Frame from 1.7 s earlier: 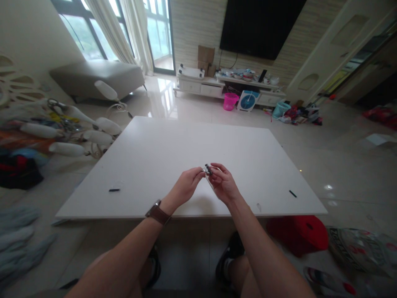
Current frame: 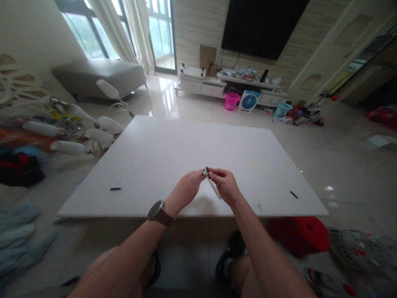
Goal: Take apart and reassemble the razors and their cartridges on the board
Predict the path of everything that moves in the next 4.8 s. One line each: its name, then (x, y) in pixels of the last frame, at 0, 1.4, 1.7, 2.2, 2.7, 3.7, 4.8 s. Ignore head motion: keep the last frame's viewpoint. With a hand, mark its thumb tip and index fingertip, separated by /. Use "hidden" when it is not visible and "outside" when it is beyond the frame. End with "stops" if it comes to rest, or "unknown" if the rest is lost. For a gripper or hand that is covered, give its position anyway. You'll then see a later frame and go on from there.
razor blade cartridge: (207, 172) (210, 177) (211, 174) (211, 174) (210, 171) (208, 178) (219, 175)
right hand: (208, 173)/(208, 169) (210, 178)/(211, 175) (212, 174)/(212, 170) (213, 175)/(211, 171) (212, 173)/(212, 170) (207, 174)/(208, 179) (218, 169)/(217, 172)

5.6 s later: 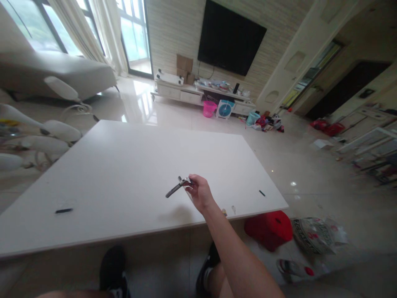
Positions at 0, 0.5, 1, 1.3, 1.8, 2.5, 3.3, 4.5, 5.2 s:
dark razor handle with silver neck: (176, 189) (168, 189) (163, 195) (165, 200) (167, 186) (169, 186) (168, 186) (160, 191) (152, 210)
razor blade cartridge: (190, 181) (184, 183) (178, 173) (178, 175) (177, 173) (178, 180) (176, 180) (181, 177) (179, 180)
right hand: (190, 177)/(189, 179) (183, 179)/(183, 184) (177, 178)/(174, 178) (177, 179)/(176, 181) (178, 179)/(180, 177) (177, 181)/(178, 180) (177, 181)/(178, 181) (184, 177)/(186, 176) (182, 182)/(181, 182)

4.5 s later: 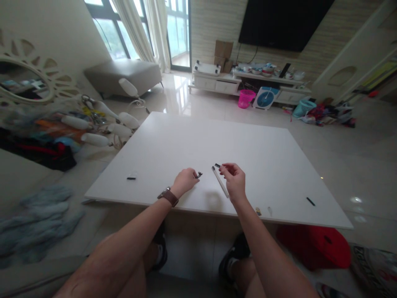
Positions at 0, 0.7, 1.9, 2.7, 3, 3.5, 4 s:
dark razor handle with silver neck: (198, 175) (191, 191) stops
razor blade cartridge: (218, 166) (215, 169) (199, 163) (207, 169) stops
pale toothbrush with dark bristles: (220, 181) hidden (220, 174) (225, 169) (224, 169) (216, 173) (225, 166)
left hand: (198, 180)/(197, 178) (203, 180)/(203, 177) (202, 163)/(203, 165) (209, 170)/(208, 171) stops
right hand: (221, 166)/(222, 165) (218, 171)/(217, 171) (223, 179)/(220, 180) (223, 172)/(220, 174) (223, 172)/(220, 175) (221, 172)/(217, 173) (224, 169)/(221, 171)

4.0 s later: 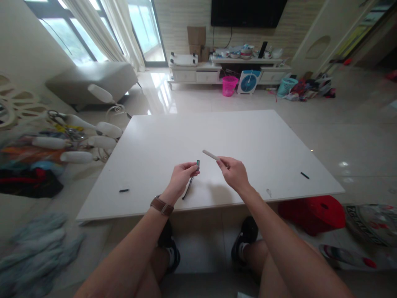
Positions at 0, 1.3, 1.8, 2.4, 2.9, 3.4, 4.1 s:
pale toothbrush with dark bristles: (217, 159) (210, 169) (223, 158) (219, 159) (215, 164) (212, 168) (213, 169)
right hand: (217, 162)/(214, 164) (214, 167)/(212, 170) (220, 162)/(220, 168) (219, 163)/(217, 166) (218, 166)/(217, 169) (216, 166)/(216, 169) (215, 171)/(215, 175)

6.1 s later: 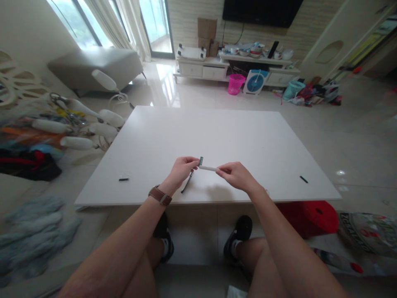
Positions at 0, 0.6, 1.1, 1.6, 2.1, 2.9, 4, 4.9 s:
pale toothbrush with dark bristles: (215, 170) (213, 173) (215, 165) (216, 164) (220, 159) (215, 168) (226, 158) (223, 157)
right hand: (217, 172)/(217, 176) (215, 173)/(216, 178) (217, 169)/(217, 175) (217, 170)/(218, 175) (220, 163)/(221, 169) (220, 164)/(220, 169) (211, 164)/(213, 164) (220, 160)/(224, 171)

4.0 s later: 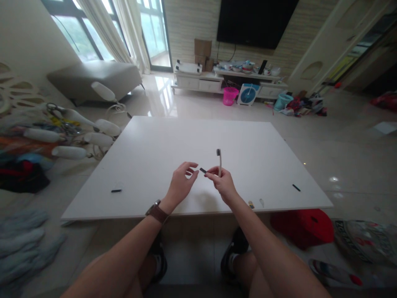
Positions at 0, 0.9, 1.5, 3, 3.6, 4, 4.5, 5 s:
razor blade cartridge: (203, 171) (197, 173) (198, 173) (202, 178) (198, 173) stops
pale toothbrush with dark bristles: (220, 167) (218, 167) (214, 168) (211, 170) (211, 172) (214, 169) (208, 174) (212, 170)
left hand: (200, 172)/(201, 170) (197, 172)/(198, 174) (198, 172)/(200, 174) (202, 177)/(204, 180) (197, 172)/(199, 175) stops
right hand: (205, 173)/(208, 173) (215, 169)/(219, 180) (214, 171)/(214, 177) (211, 173)/(216, 183) stops

